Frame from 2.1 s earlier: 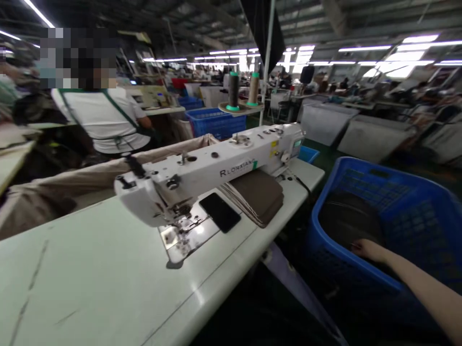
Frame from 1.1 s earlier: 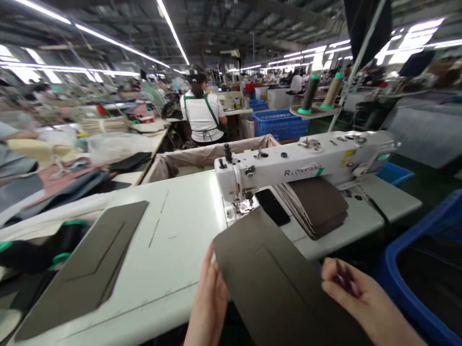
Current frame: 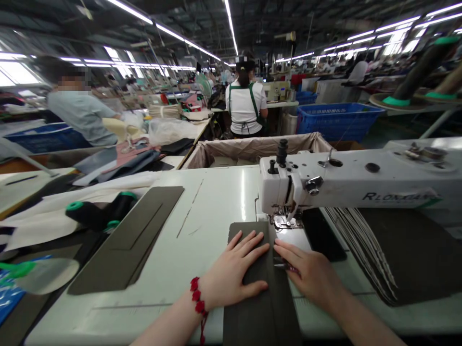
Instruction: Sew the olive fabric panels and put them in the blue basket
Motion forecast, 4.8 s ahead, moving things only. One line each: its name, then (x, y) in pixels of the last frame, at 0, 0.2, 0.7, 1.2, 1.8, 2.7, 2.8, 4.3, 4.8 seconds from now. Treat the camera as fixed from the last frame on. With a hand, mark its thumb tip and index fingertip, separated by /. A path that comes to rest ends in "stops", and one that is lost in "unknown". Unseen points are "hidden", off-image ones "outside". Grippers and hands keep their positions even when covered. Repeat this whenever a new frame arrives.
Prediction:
olive fabric panel: (258, 293) (258, 289) (258, 285) (258, 286) (258, 279) (255, 243) (255, 240) (247, 196) (246, 196)

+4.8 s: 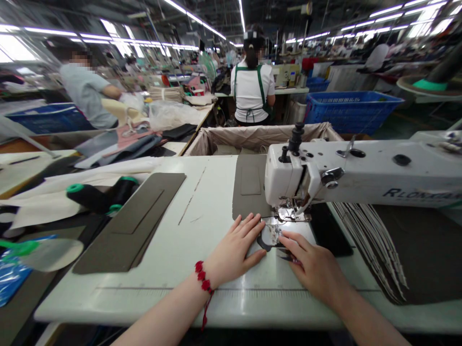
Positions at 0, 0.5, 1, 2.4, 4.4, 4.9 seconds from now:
olive fabric panel: (250, 186) (250, 185) (247, 194) (234, 287) hidden (130, 224)
thread snips: (289, 257) (288, 255) (290, 255) (331, 331) hidden outside
left hand: (265, 252)/(268, 223) (265, 252)/(263, 218) (261, 241)/(256, 217) (258, 317)/(281, 291) unknown
right hand: (296, 259)/(279, 239) (294, 258)/(279, 239) (292, 259)/(279, 241) (332, 345)/outside unknown

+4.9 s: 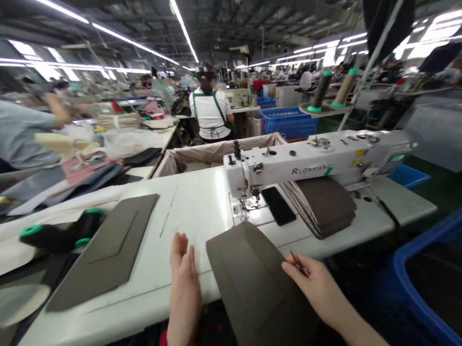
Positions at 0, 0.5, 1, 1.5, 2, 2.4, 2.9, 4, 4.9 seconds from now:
olive fabric panel: (258, 284) (234, 268) (234, 256) (236, 255) (235, 253) (234, 252) (232, 239) (223, 206) hidden
thread snips: (298, 264) (251, 230) stops
left hand: (198, 259)/(191, 235) (234, 262)/(233, 238) (237, 257)/(238, 223) unknown
right hand: (288, 268)/(291, 280) (254, 230)/(242, 220) (255, 227)/(244, 216) stops

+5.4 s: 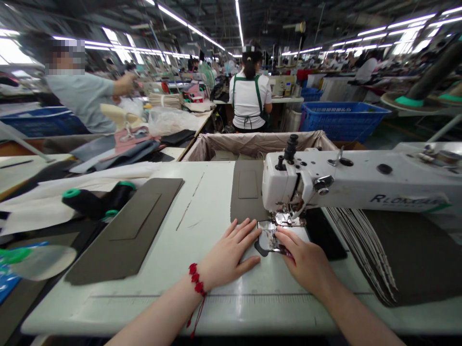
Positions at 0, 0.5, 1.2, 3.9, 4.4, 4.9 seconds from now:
olive fabric panel: hidden (248, 191) (224, 266) hidden hidden (130, 231)
thread snips: (282, 249) (282, 249) (295, 269) outside hidden hidden
right hand: (289, 252)/(275, 234) (289, 251)/(275, 234) (299, 275)/(285, 258) outside unknown

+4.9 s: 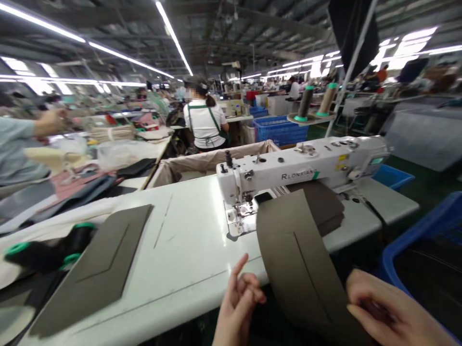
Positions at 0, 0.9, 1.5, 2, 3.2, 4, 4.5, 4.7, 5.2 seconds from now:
olive fabric panel: (300, 264) (221, 272) (230, 262) (230, 261) (226, 245) (220, 220) (215, 208) (214, 204) (212, 198)
thread snips: (375, 309) (246, 233) stops
left hand: (251, 291)/(246, 256) (229, 266)/(230, 234) (236, 260)/(236, 228) (236, 259)/(237, 229) (233, 252)/(236, 228) (231, 250)/(233, 228) (230, 248)/(232, 226) (230, 247)/(232, 225) (231, 244)/(231, 223)
right hand: (349, 311)/(359, 315) (251, 232)/(239, 222) stops

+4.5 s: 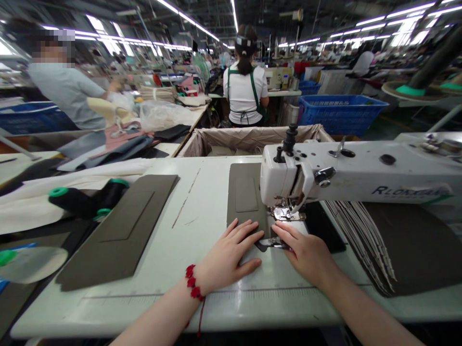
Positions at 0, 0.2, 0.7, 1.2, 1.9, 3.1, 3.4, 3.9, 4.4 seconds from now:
olive fabric panel: (246, 201) (246, 195) (245, 187) (245, 187) (246, 188) (225, 301) (231, 304) (230, 309) (222, 302)
thread snips: (282, 245) (281, 245) (282, 245) (282, 246) (281, 246) outside (330, 340) (324, 329) (352, 328)
right hand: (290, 245)/(273, 227) (291, 246)/(273, 227) (290, 246)/(273, 227) (290, 246)/(273, 227) (289, 247)/(273, 228) outside outside (322, 338)/(320, 342) (347, 330)/(342, 295)

